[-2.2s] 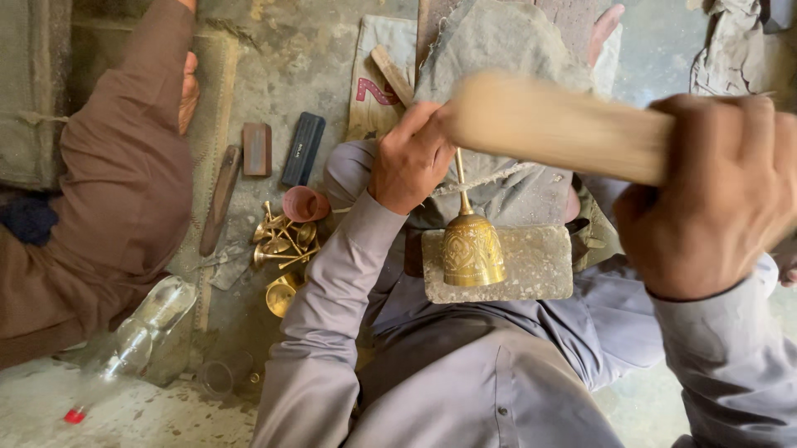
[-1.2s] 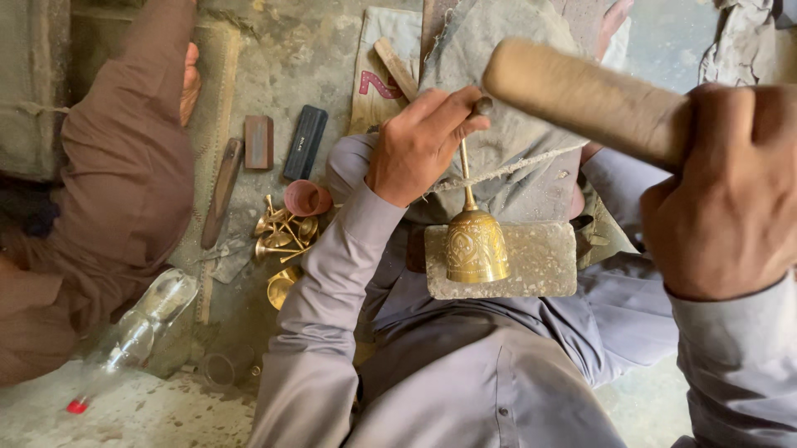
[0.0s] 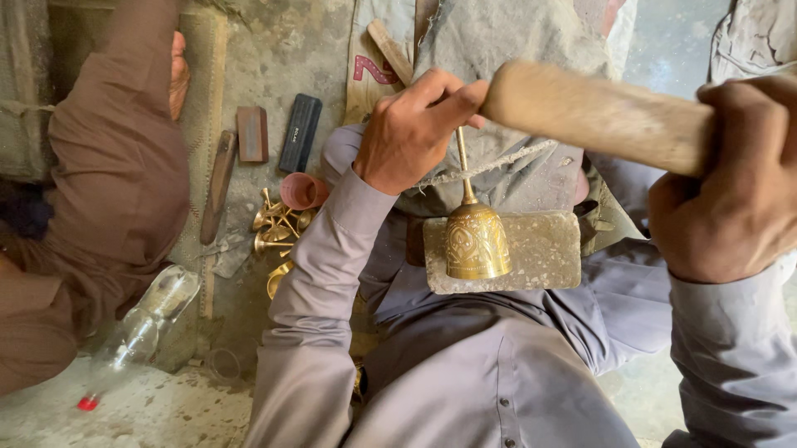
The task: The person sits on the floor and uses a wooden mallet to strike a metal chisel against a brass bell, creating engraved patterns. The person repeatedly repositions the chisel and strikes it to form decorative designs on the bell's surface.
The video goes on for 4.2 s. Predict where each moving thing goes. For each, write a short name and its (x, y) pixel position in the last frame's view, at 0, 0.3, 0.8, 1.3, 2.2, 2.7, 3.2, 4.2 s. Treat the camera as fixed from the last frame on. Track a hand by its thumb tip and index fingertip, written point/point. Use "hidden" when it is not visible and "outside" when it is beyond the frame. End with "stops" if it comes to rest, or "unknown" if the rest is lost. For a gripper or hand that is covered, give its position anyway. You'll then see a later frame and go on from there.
wooden mallet: (654, 129) (658, 116) (660, 115) (647, 119) (507, 313) (654, 154) (608, 156) (612, 116)
metal chisel: (483, 101) (480, 99) (490, 98) (486, 104) (476, 80) (450, 99) hidden hidden
left hand: (469, 102)/(491, 86) (479, 102)/(491, 78) (475, 106)/(490, 75) (479, 109)/(486, 84) (485, 93)/(467, 78) (468, 117)/(449, 78) (450, 120)/(462, 108) (450, 111)/(457, 94)
right hand: (707, 159)/(714, 108) (710, 174)/(708, 123) (717, 175)/(712, 123) (719, 167)/(712, 124) (539, 334)/(503, 280) (649, 209)/(677, 171) (666, 140)/(687, 118) (669, 137)/(652, 87)

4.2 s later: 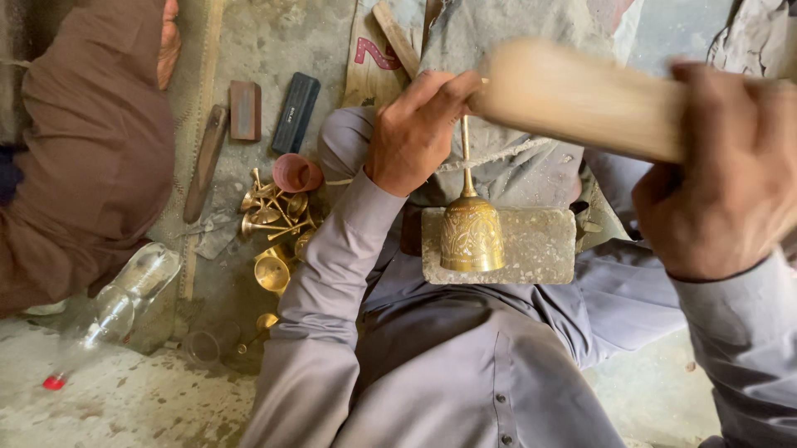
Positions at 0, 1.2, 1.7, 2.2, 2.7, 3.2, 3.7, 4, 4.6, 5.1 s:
wooden mallet: (635, 109) (661, 122) (636, 138) (623, 124) (658, 97) (736, 136) (677, 147) (705, 123) (506, 286) (502, 292)
metal chisel: hidden (469, 102) (469, 98) (470, 94) (470, 90) (480, 101) (478, 99) (479, 97) (426, 91) (415, 88)
engraved brass goblet (bell shape): (470, 207) (470, 207) (470, 207) (470, 207) (470, 207) (470, 207) (470, 207) (470, 207) (461, 216) (451, 229)
left hand: (465, 97)/(478, 77) (481, 110)/(469, 87) (468, 106)/(467, 76) (474, 103)/(471, 72) (475, 101)/(469, 67) (479, 108)/(480, 85) (461, 95)/(483, 82) (474, 104)/(479, 82) (443, 96)/(443, 97) (431, 106)/(426, 95)
right hand: (686, 135)/(682, 81) (721, 167)/(736, 96) (680, 152)/(714, 71) (698, 156)/(703, 74) (716, 133)/(722, 64) (703, 137)/(724, 90) (708, 160)/(714, 103) (700, 156)/(708, 105) (517, 321)/(505, 272) (526, 321)/(508, 276)

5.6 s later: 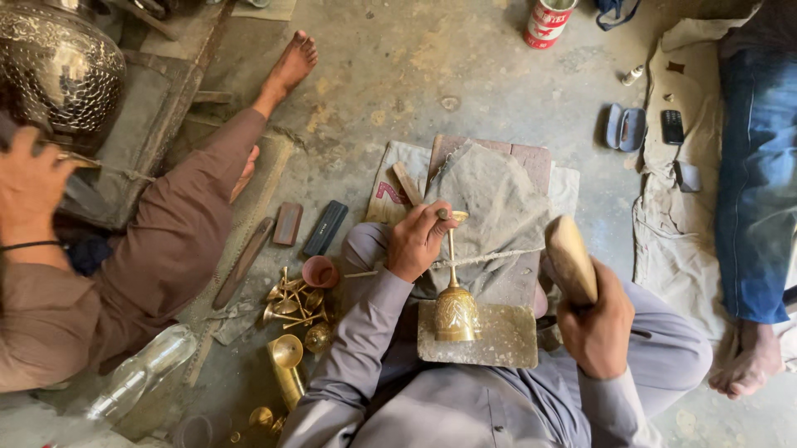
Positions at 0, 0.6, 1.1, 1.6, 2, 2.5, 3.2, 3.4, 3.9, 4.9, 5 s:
wooden mallet: (575, 271) (549, 203) (536, 189) (550, 193) (573, 199) (585, 215) (571, 208) (574, 214) (503, 323) (519, 422) (522, 423)
metal chisel: (442, 215) (447, 212) (443, 208) (440, 203) (437, 200) hidden hidden hidden (452, 200) (486, 170) (486, 174)
engraved brass goblet (bell shape): (455, 292) (455, 292) (455, 292) (455, 292) (455, 292) (455, 292) (455, 292) (455, 292) (477, 267) (487, 353) (488, 354)
grey cloth: (488, 214) (488, 214) (488, 214) (488, 214) (488, 214) (488, 214) (488, 214) (488, 214) (488, 214) (504, 224) (504, 226)
left hand: (455, 221)/(445, 205) (452, 214)/(448, 200) (453, 204)/(448, 189) (454, 199)/(447, 187) (455, 203)/(443, 192) (454, 206)/(452, 195) (463, 206)/(459, 195) (466, 208)/(462, 197) (465, 215)/(455, 200) (487, 176)/(484, 173) (485, 183)/(482, 178)
right hand: (570, 294)/(583, 253) (554, 211)/(550, 180) (551, 211)/(544, 175) (562, 210)/(552, 187) (571, 212)/(564, 175) (571, 219)/(559, 189) (576, 215)/(568, 190) (579, 219)/(572, 193) (506, 343)/(527, 316) (531, 431)/(527, 390) (530, 431)/(526, 393)

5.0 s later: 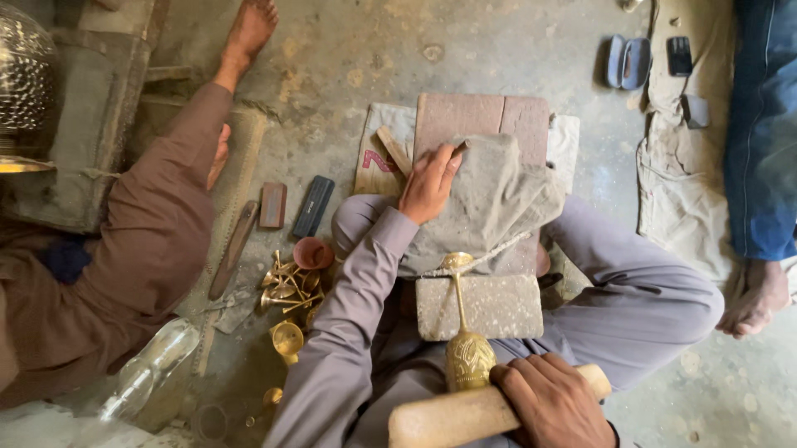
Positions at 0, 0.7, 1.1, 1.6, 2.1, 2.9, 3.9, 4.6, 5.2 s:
wooden mallet: (496, 408) (485, 405) (544, 340) (574, 277) (584, 271) (596, 262) (604, 254) (604, 251) (581, 235)
metal chisel: (457, 151) (439, 198) (427, 230) (482, 242) (498, 250) (496, 246) (494, 245) (474, 230) (472, 242)
white rope: (483, 258) (462, 241) (496, 197) stops
left hand: (456, 160)/(453, 155) (440, 239)/(428, 230) (426, 243)/(423, 223) (481, 259)/(495, 226) (489, 266)/(514, 241) (487, 264)/(510, 236) (485, 265)/(502, 236) (477, 253)/(478, 228) (472, 260)/(474, 239)
right hand: (505, 414)/(499, 379) (504, 404)/(498, 369) (510, 371)/(523, 330) (550, 302)/(574, 270) (565, 296)/(587, 264) (571, 291)/(588, 264) (586, 284)/(597, 253) (610, 273)/(614, 242) (585, 261)/(587, 227)

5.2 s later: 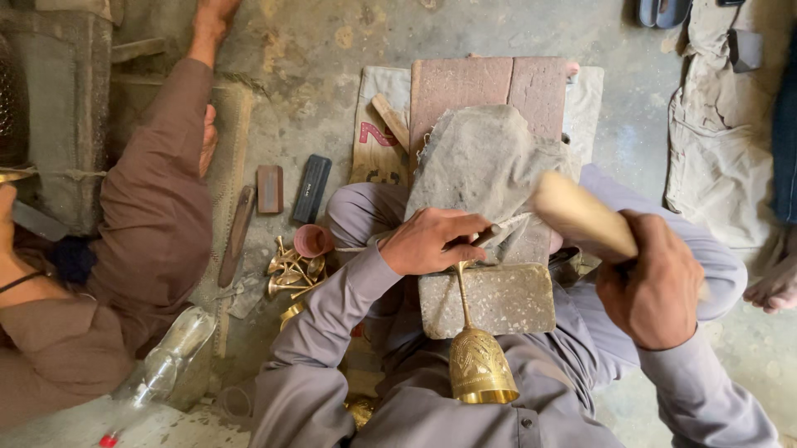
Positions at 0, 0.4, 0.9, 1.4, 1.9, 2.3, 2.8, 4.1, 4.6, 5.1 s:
wooden mallet: (610, 234) (630, 245) (606, 259) (575, 284) (575, 284) (575, 284) (575, 284) (568, 264) (585, 286) (607, 254)
metal chisel: (482, 236) (496, 239) (443, 204) (366, 223) (375, 249) (420, 211) (421, 179) (414, 226) (467, 219) hidden
engraved brass goblet (bell shape): (472, 335) (472, 335) (472, 335) (474, 332) (481, 227) (494, 263) (469, 256) stops
grey cloth: (486, 174) (486, 174) (486, 174) (486, 174) (486, 174) (486, 174) (488, 134) (482, 121) stops
white rope: (508, 223) (508, 223) (508, 223) (508, 223) (508, 223) (448, 256) (467, 208) (477, 196) stops
left hand: (483, 257)/(485, 231) (499, 260)/(497, 233) (458, 220)/(450, 200) (384, 227)/(372, 218) (384, 273)/(377, 251) (446, 254)/(421, 208) (432, 200)/(422, 182) (437, 242)/(425, 231) (481, 240)/(469, 214) (485, 242)/(485, 217)
right hand: (612, 259)/(617, 220) (625, 263)/(639, 233) (597, 295)/(623, 267) (467, 326)/(453, 310) (486, 247)/(467, 248) (506, 310)/(489, 274) (480, 292)/(475, 266) (638, 84)/(529, 56) (556, 275)/(588, 239) (608, 254)/(615, 221)

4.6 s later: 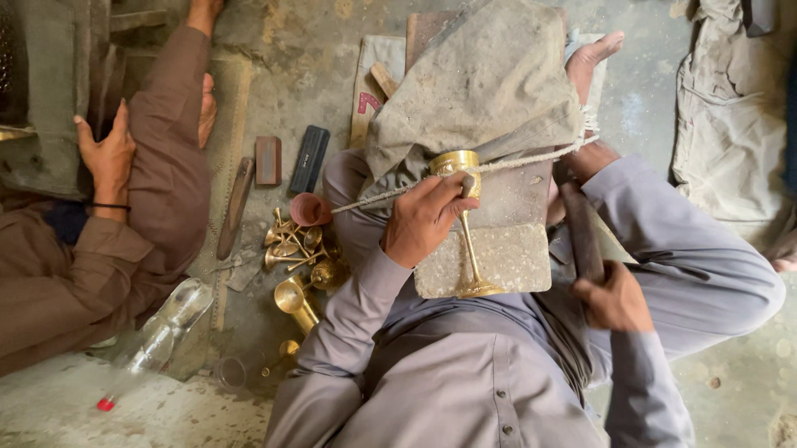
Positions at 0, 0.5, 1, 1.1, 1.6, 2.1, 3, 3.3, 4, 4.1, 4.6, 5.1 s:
wooden mallet: (588, 255) (605, 210) (634, 219) (634, 234) (629, 244) (639, 245) (644, 252) (625, 281) (561, 266) (564, 267) (569, 252) (546, 257)
metal chisel: (463, 183) hidden hidden hidden (479, 207) hidden hidden (472, 197) (440, 239) (436, 245) (415, 272) (419, 180)
speckled stone slab: (483, 261) (483, 261) (483, 261) (483, 261) (483, 261) (483, 261) (483, 261) (483, 261) (474, 259) (476, 246) (488, 238) (488, 238)
left hand: (478, 205)/(466, 178) (482, 207)/(481, 180) (473, 208)/(473, 195) (469, 211)/(474, 192) (469, 214)/(480, 195) (461, 214)/(458, 197) (476, 211)/(486, 192) (478, 207)/(478, 188) (447, 305)/(456, 280) (451, 288)/(460, 264) (416, 274)/(420, 267) (443, 197)/(431, 182)
right hand: (558, 244)/(593, 210) (608, 214)/(614, 176) (633, 226)/(633, 188) (644, 230)/(636, 197) (644, 242)/(642, 217) (631, 233)/(630, 204) (637, 248)/(642, 218) (616, 290)/(623, 253) (504, 294)/(527, 279) (507, 292)/(524, 280) (520, 287)/(538, 272) (508, 284)/(538, 268)

